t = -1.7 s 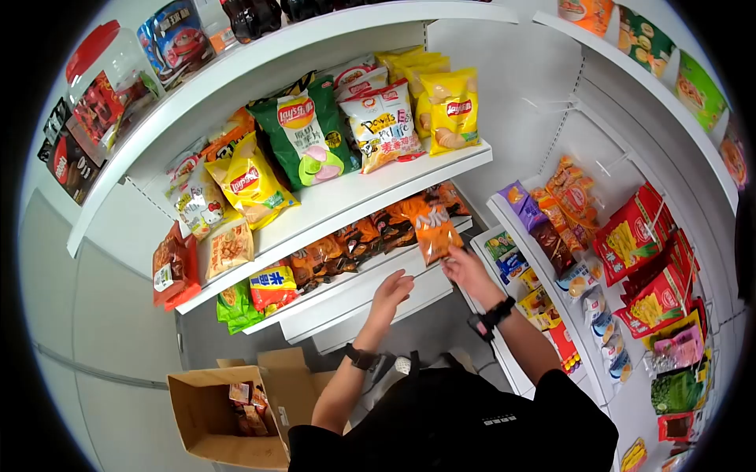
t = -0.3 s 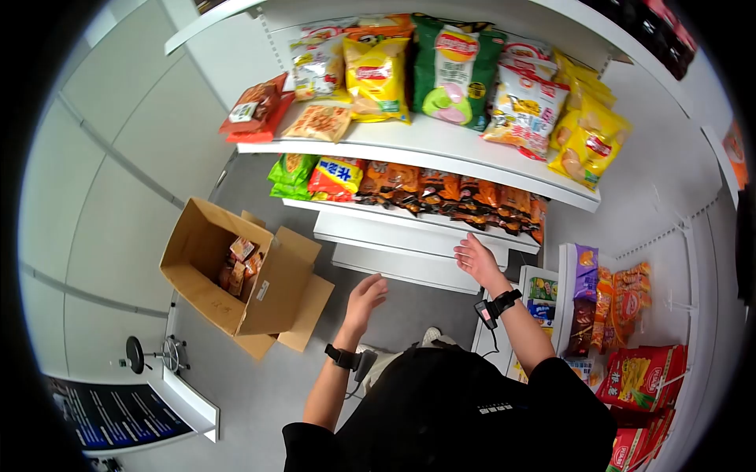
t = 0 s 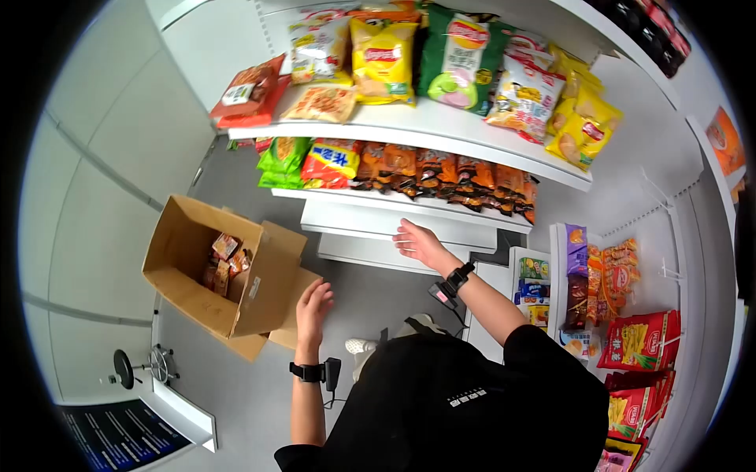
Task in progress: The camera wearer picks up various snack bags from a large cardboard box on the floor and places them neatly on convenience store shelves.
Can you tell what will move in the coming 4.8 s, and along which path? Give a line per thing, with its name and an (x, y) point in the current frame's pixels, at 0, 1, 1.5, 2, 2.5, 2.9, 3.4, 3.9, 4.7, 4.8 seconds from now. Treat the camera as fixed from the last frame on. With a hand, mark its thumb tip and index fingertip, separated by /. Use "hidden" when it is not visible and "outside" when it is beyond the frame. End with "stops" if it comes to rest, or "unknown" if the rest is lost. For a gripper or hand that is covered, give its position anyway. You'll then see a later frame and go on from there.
orange and black snack bag: hidden (240, 262) (240, 262) (240, 262) (240, 262) (239, 261) (237, 252) (189, 244) (279, 263) (305, 274)
left hand: (323, 288)/(325, 280) (214, 321)/(221, 316) (196, 273)/(206, 272) (230, 266)/(241, 269) (242, 263)/(249, 267) (236, 261)/(241, 261) (223, 257)/(224, 254) (178, 253)/(180, 251) (254, 255)/(266, 251) (286, 265)/(296, 260)
right hand: (408, 220)/(403, 231) (245, 246)/(249, 257) (233, 202)/(250, 214) (224, 211)/(233, 219) (222, 214)/(229, 218) (221, 213)/(230, 218) (224, 212)/(227, 218) (196, 230)/(206, 244) (276, 269)/(283, 259) (300, 284)/(305, 272)

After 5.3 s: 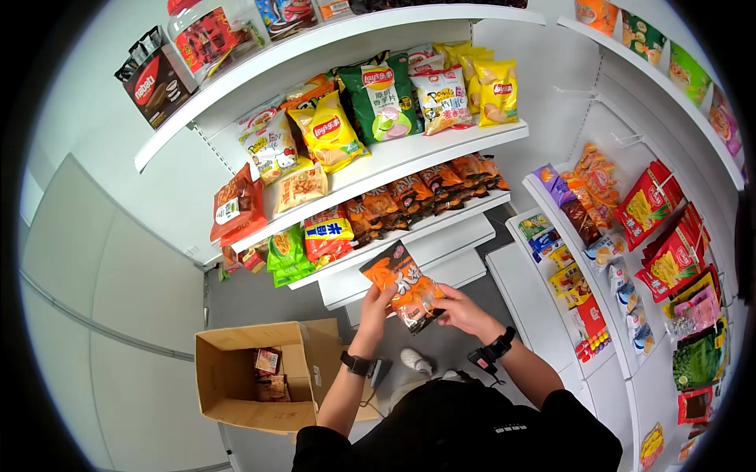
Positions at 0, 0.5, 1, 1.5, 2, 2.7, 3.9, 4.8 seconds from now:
orange and black snack bag: (404, 287) (391, 203) (393, 206) hidden hidden hidden hidden hidden
left hand: (392, 286)/(394, 280) (365, 246)/(365, 240) (353, 244)/(355, 240) (355, 286)/(356, 282) (333, 381)/(334, 376) (268, 402)/(274, 397) (270, 386)/(276, 389) (270, 380)/(275, 379)
right hand: (435, 302)/(426, 291) (402, 201)/(399, 192) (396, 185)/(401, 187) (427, 214)/(427, 226) (367, 287)/(371, 297) (276, 333)/(285, 340) (244, 323)/(253, 332) (245, 325)/(251, 329)

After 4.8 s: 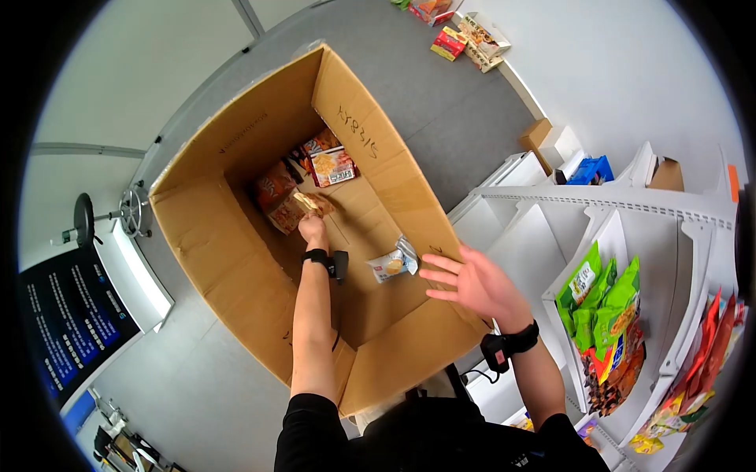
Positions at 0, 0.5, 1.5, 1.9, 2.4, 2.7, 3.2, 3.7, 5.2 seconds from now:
beige snack packet with red print: (314, 203) (338, 262) (354, 308) (358, 320) (350, 305) (351, 301) (374, 290) (396, 442) (670, 409)
left hand: (311, 209)/(317, 213) (324, 278)/(333, 273) (346, 337)/(349, 331) (368, 304)/(365, 302) (369, 313)/(359, 294) (366, 305)/(358, 292) (364, 286)/(362, 286) (327, 459)/(359, 438) outside
right hand: (463, 250)/(446, 240) (456, 337)/(441, 318) (485, 353)/(461, 337) (477, 312)/(453, 310) (447, 297)/(430, 306) (448, 297)/(430, 304) (450, 333)/(426, 330) (449, 423)/(421, 399) (656, 426)/(656, 417)

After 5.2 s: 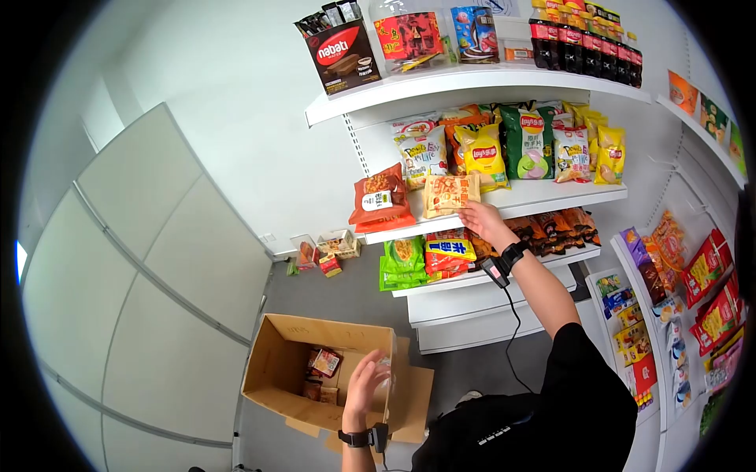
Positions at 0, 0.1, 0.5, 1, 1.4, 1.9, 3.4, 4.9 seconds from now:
beige snack packet with red print: (328, 395) (328, 395) (328, 395) (328, 395) (328, 395) (328, 395) (328, 391) (351, 334)
left hand: (372, 363)/(378, 352) (375, 362)/(381, 351) (385, 350)/(390, 339) (377, 357)/(384, 348) (356, 389)/(365, 382) (339, 392)/(347, 390) (329, 397)/(337, 396) (329, 357)/(342, 359)
right hand: (467, 202)/(464, 204) (464, 200)/(460, 204) (459, 195)/(456, 199) (464, 219)/(459, 223) (406, 288)/(404, 293) (377, 320)/(378, 324) (339, 323)/(346, 327) (381, 322)/(378, 326)

